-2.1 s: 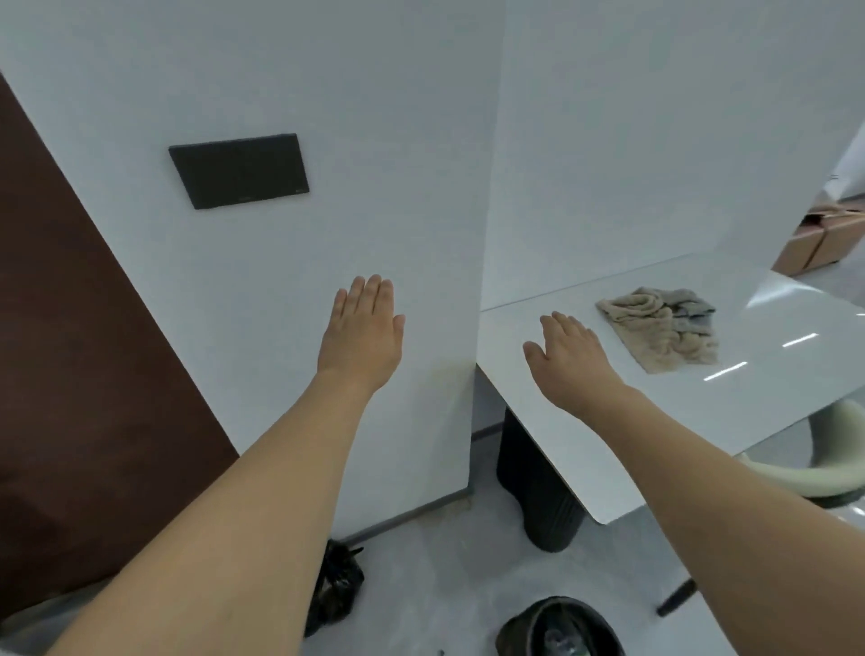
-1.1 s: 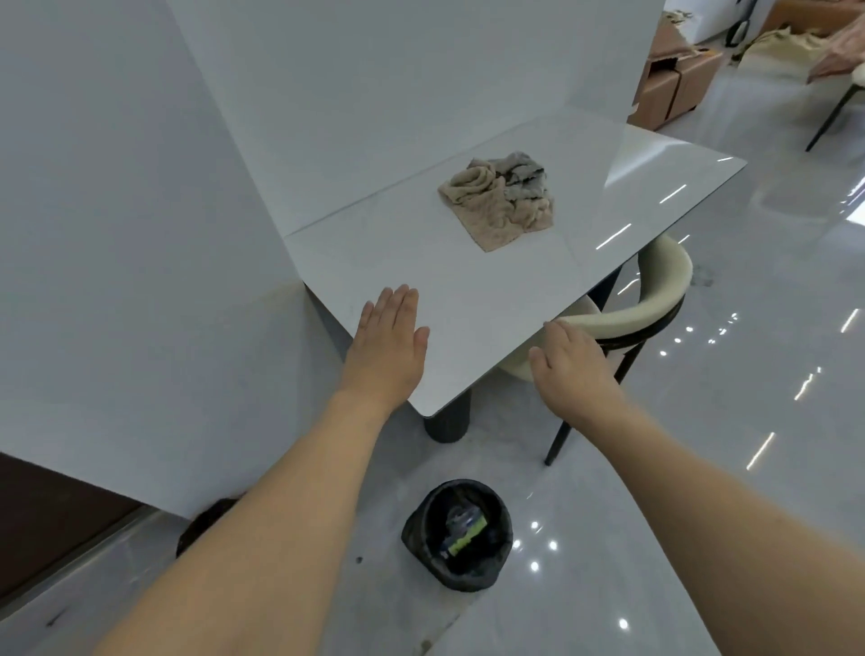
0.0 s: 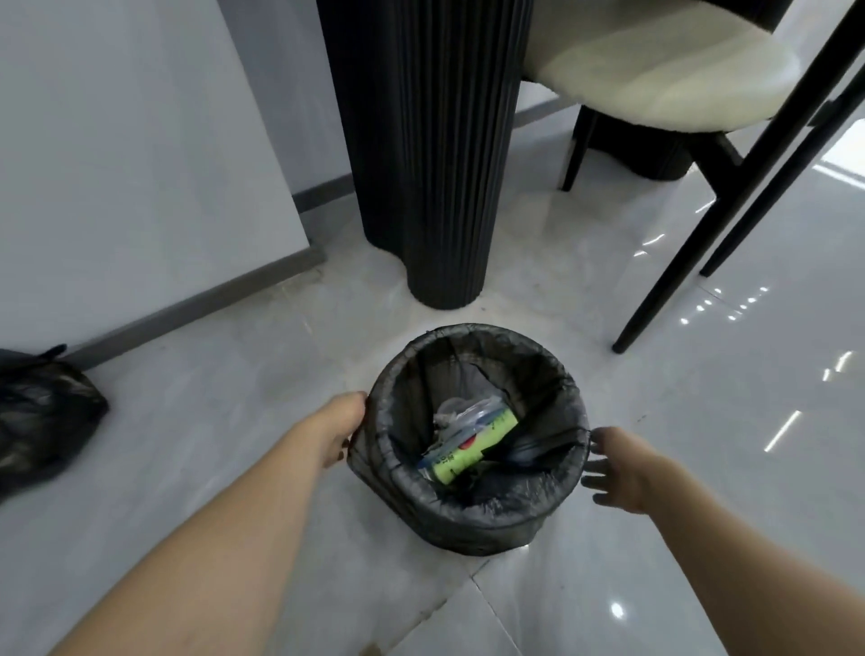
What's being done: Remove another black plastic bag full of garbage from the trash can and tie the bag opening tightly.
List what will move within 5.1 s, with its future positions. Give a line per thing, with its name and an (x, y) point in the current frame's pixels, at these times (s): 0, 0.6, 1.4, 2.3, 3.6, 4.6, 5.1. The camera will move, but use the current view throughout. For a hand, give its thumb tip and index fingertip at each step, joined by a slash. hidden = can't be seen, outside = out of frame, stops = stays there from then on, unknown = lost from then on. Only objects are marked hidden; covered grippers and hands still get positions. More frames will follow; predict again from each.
black garbage bag with green packaging inside: (470, 436) (478, 446) (471, 429) (480, 425) (496, 374) (97, 268) (126, 407)
left hand: (373, 395)/(385, 412) (379, 432)/(398, 437) (370, 412)/(382, 424) (354, 434)/(367, 436) (354, 224)/(367, 233) outside outside
right hand: (583, 440)/(581, 453) (558, 466)/(543, 474) (568, 458)/(558, 466) (574, 488)/(581, 493) (663, 237)/(652, 239) outside (359, 242)/(360, 268)

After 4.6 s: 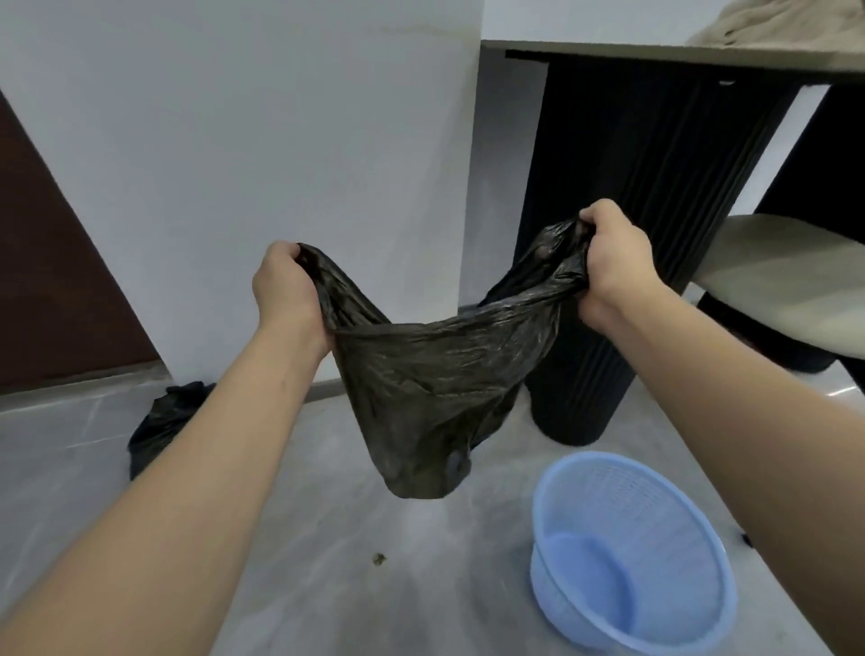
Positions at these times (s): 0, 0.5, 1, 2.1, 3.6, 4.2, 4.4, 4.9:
black garbage bag with green packaging inside: (432, 385) (360, 467) (411, 488) (386, 527) (466, 609) (452, 622) (443, 626) (457, 642)
left hand: (306, 260)/(308, 271) (228, 457)/(237, 470) (408, 476)/(392, 434) (314, 519)/(308, 522) (417, 610)/(410, 628) (403, 629)/(390, 647) (379, 602)/(369, 611) (386, 572)/(386, 573)
right hand: (574, 217)/(563, 229) (550, 387)/(546, 407) (510, 374)/(494, 377) (452, 512)/(495, 524) (507, 495)/(503, 487) (448, 578)/(429, 553) (430, 594)/(445, 608) (439, 618)/(456, 641)

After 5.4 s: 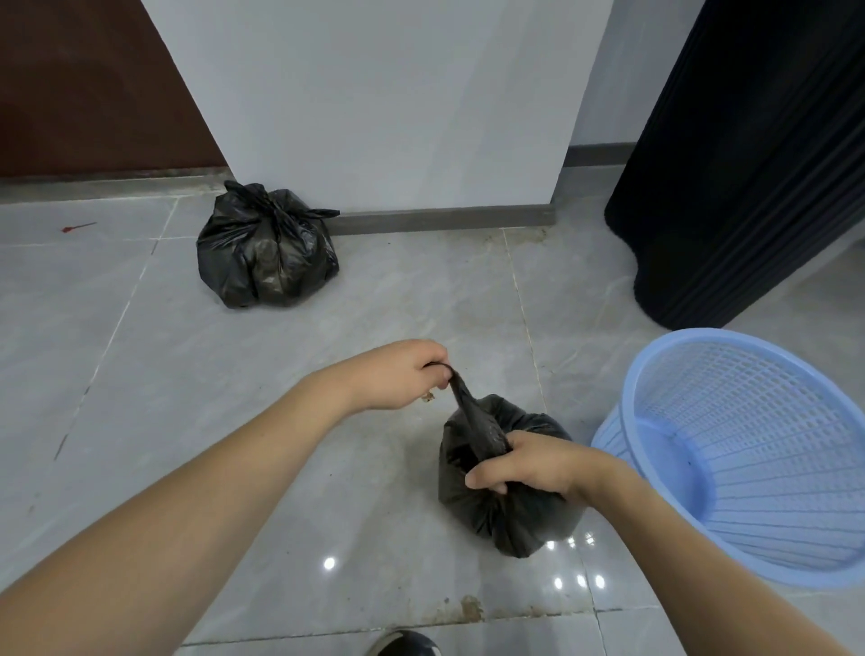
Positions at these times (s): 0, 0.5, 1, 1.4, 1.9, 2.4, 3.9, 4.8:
black garbage bag with green packaging inside: (506, 484) (493, 447) (474, 433) (466, 423) (448, 439) (452, 426) (435, 433) (471, 395)
left hand: (446, 370)/(446, 383) (459, 333)/(467, 349) (459, 359)/(464, 377) (466, 424)/(474, 372) (427, 410)/(445, 392) (419, 398)/(442, 390) (359, 409)/(354, 417) (415, 418)/(415, 430)
right hand: (465, 485)/(489, 492) (482, 443)/(494, 443) (514, 426)/(505, 395) (493, 407)/(496, 416) (480, 418)/(504, 433) (487, 410)/(487, 412) (480, 383)/(520, 425) (503, 365)/(479, 362)

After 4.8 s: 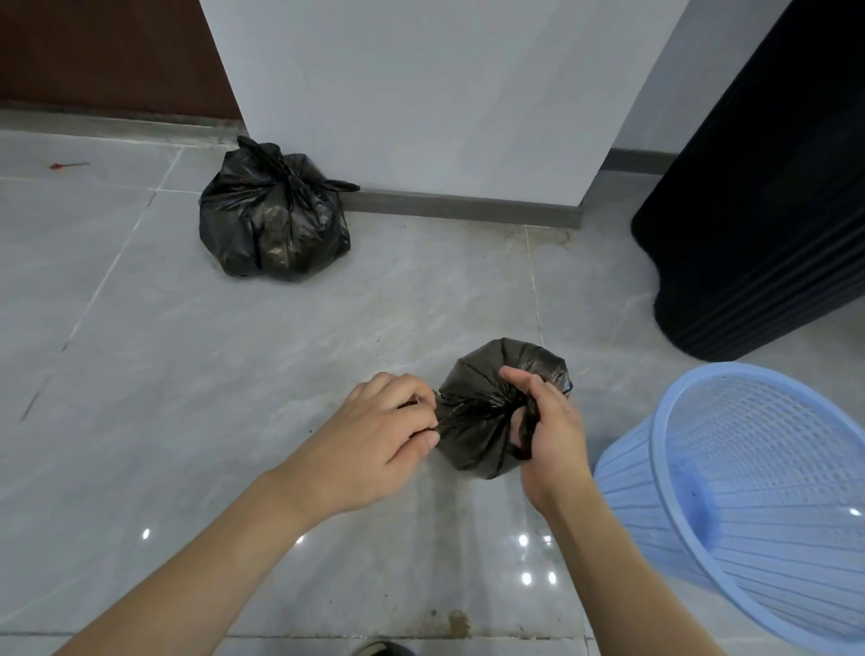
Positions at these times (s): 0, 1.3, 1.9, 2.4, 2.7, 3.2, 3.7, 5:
black garbage bag with green packaging inside: (493, 408) (466, 448) (484, 456) (487, 479) (481, 479) (488, 473) (476, 476) (473, 454)
left hand: (434, 430)/(430, 440) (445, 355)/(452, 370) (458, 371)/(463, 385) (459, 366)/(466, 383) (460, 376)/(463, 389) (454, 436)/(461, 420) (446, 414)/(455, 410) (442, 415)/(454, 377)
right hand: (528, 379)/(503, 372) (486, 410)/(493, 422) (532, 430)/(534, 419) (514, 418)/(518, 418) (512, 419)/(506, 415) (505, 427)/(508, 422) (515, 434)/(495, 425) (520, 433)/(513, 430)

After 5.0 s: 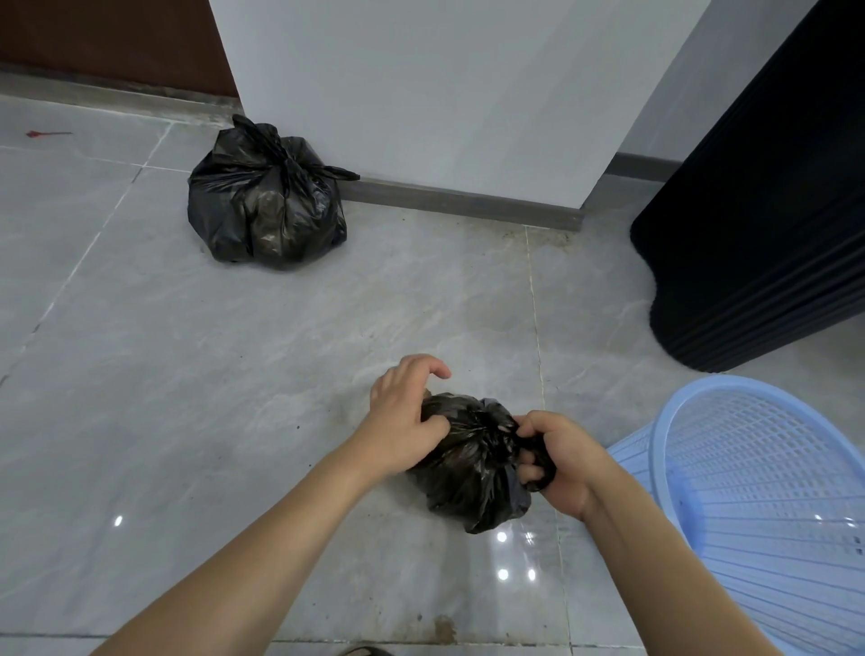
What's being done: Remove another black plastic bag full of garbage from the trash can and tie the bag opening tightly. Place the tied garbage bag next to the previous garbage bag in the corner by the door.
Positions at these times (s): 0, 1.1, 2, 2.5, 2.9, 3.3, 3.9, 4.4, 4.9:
black garbage bag with green packaging inside: (470, 460) (466, 462) (457, 455) (430, 233) (412, 168) (401, 208) (408, 185) stops
left hand: (439, 418)/(453, 378) (415, 432)/(432, 440) (421, 417)/(427, 425) (395, 160)/(407, 172) (384, 127)/(392, 138) (377, 194)/(377, 205) (408, 169)/(399, 142) unknown
right hand: (518, 439)/(511, 436) (512, 395)/(500, 404) (490, 426)/(489, 426) (465, 182)/(460, 196) (435, 122)/(436, 124) (425, 211)/(434, 186) (473, 171)/(483, 145) unknown

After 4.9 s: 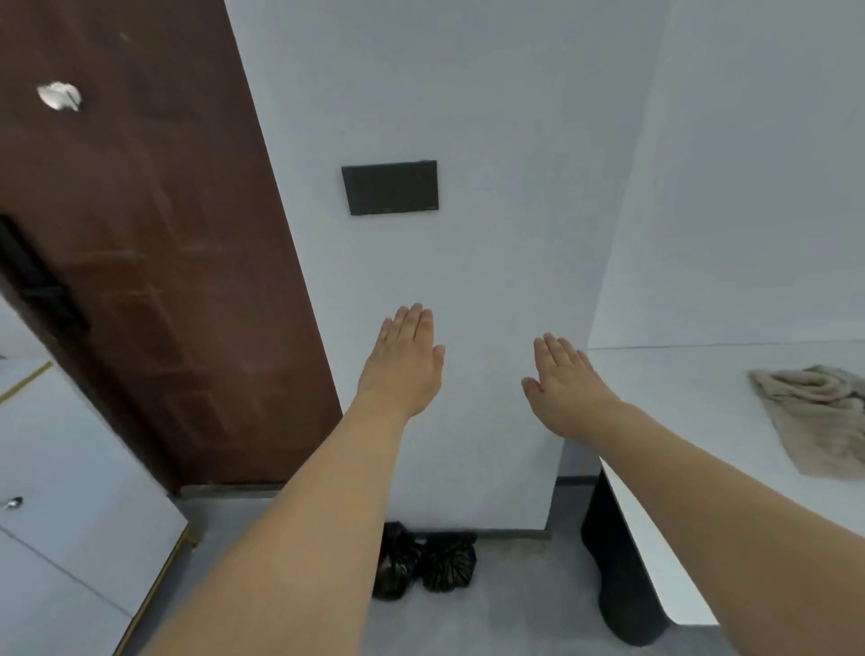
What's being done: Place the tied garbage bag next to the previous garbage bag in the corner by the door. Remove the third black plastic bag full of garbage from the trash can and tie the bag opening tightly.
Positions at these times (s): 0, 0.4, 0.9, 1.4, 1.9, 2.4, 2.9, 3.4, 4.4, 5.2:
left hand: (437, 342)/(423, 304) (486, 320)/(473, 284) (814, 381)/(782, 327) outside unknown
right hand: (529, 372)/(544, 334) (594, 355)/(614, 314) outside unknown

